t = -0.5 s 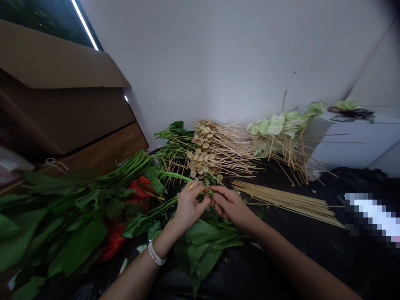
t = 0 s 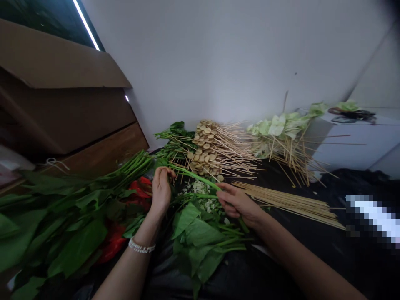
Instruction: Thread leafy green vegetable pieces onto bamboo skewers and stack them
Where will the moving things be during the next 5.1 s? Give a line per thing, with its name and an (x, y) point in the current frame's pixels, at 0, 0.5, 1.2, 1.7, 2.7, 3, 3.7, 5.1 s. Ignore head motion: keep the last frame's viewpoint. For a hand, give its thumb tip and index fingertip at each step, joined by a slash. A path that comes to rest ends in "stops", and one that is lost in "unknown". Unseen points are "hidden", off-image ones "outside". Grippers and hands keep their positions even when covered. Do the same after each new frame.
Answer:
long leafy green stalk: (206, 181) (211, 170) (212, 177) (216, 181) (212, 195) (211, 196) (208, 191) (210, 182)
left hand: (165, 169)/(170, 173) (160, 169)/(162, 168) (172, 177)/(171, 182) (173, 173)/(175, 174) (198, 189)/(199, 185) (198, 191)/(200, 188) (193, 182)/(194, 189) (180, 180)/(189, 171)
right hand: (216, 192)/(214, 187) (225, 181)/(224, 180) (222, 185)/(221, 186) (220, 188)/(215, 190) (212, 199)/(208, 202) (212, 199)/(207, 203) (209, 196)/(203, 199) (222, 192)/(217, 182)

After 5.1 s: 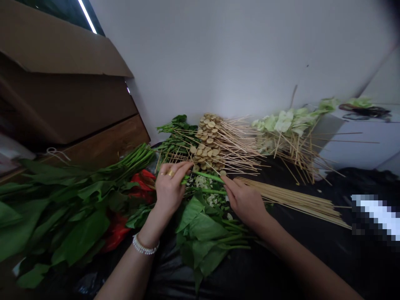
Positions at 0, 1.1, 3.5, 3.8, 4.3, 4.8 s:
long leafy green stalk: hidden hidden (184, 166) (185, 153) (210, 142) (211, 141)
left hand: (184, 174)/(193, 164) (171, 168)/(175, 173) unknown
right hand: (226, 187)/(221, 177) (225, 186)/(220, 185) (223, 184)/(223, 192) (219, 190)/(219, 190) (235, 172)/(229, 181) (238, 171)/(231, 180)

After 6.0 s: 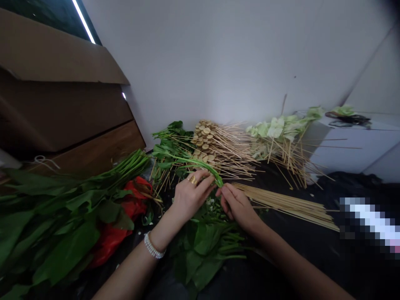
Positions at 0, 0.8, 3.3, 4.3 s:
long leafy green stalk: (199, 163) (198, 165) (216, 153) (206, 164)
left hand: (213, 186)/(215, 179) (187, 170)/(192, 175) (162, 159)/(158, 154) (164, 162)/(170, 168)
right hand: (222, 187)/(219, 196) (221, 189)/(220, 199) (232, 177)/(231, 182) (227, 183)/(223, 190)

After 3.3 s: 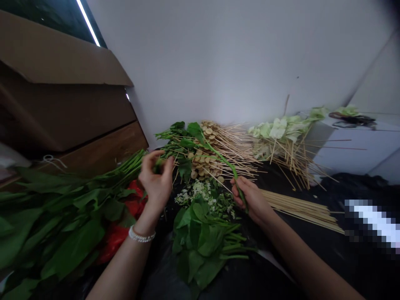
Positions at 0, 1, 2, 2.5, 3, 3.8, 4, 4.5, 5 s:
long leafy green stalk: (217, 153) (208, 164) (203, 170) (201, 172) (207, 161) (205, 174) (207, 176) (208, 168) (208, 179)
left hand: (165, 159)/(161, 154) (167, 162)/(172, 168) (196, 181)/(204, 174) (186, 172)/(190, 174) (131, 160)/(140, 159) (185, 178)/(198, 170) (191, 182)/(202, 172) (156, 159)/(162, 159) (184, 171)/(189, 162)
right hand: (234, 178)/(232, 182) (229, 183)/(225, 189) (220, 192)/(217, 200) (220, 191)/(218, 199) (228, 183)/(226, 187) (221, 192)/(219, 198) (220, 193)/(218, 200) (226, 185)/(221, 190) (223, 192)/(217, 193)

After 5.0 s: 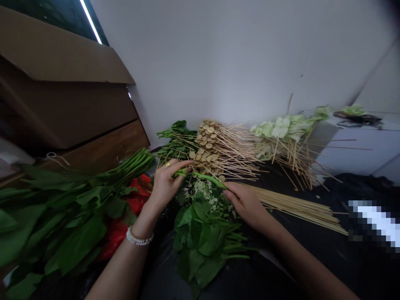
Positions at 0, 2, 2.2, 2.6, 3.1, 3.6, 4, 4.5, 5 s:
pile of trimmed green leaves: (205, 243) (205, 243) (205, 243) (213, 242) (205, 226) (200, 221) stops
bamboo skewer: hidden hidden hidden (256, 199) (272, 211) (265, 212) (261, 209) (252, 206) (254, 209)
green leaf with stem: hidden hidden hidden hidden hidden hidden hidden (177, 185) (195, 187)
right hand: (225, 191)/(219, 192) (262, 198)/(259, 199) (266, 203)/(260, 203) (267, 201)/(264, 206) (250, 199)/(248, 205) (231, 190)/(223, 187) (231, 195)/(221, 184) stops

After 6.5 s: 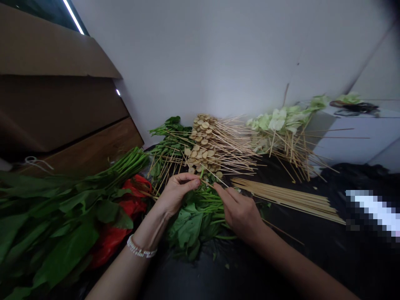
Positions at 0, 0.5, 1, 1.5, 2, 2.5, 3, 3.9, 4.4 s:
bamboo skewer: (252, 212) (241, 195) (265, 199) (256, 203) (252, 205) (253, 207) (256, 210) stops
green leaf with stem: (195, 188) (206, 183) (224, 171) (213, 172) (200, 197) stops
green leaf with stem: hidden hidden hidden (192, 190) (188, 189) (189, 191) (190, 193) (192, 199) (192, 199)
left hand: (202, 182)/(199, 179) (189, 169)/(193, 168) (209, 198)/(209, 197) (202, 185)/(203, 183) (196, 172)/(200, 169) (200, 176)/(203, 172) (201, 177)/(203, 176) (195, 181)/(197, 167) (198, 184)/(202, 178)
right hand: (227, 198)/(214, 184) (240, 183)/(229, 171) (255, 170)/(247, 160) (242, 182)/(234, 170) (229, 192)/(217, 181) (229, 193)/(217, 181) (229, 195)/(217, 183) stops

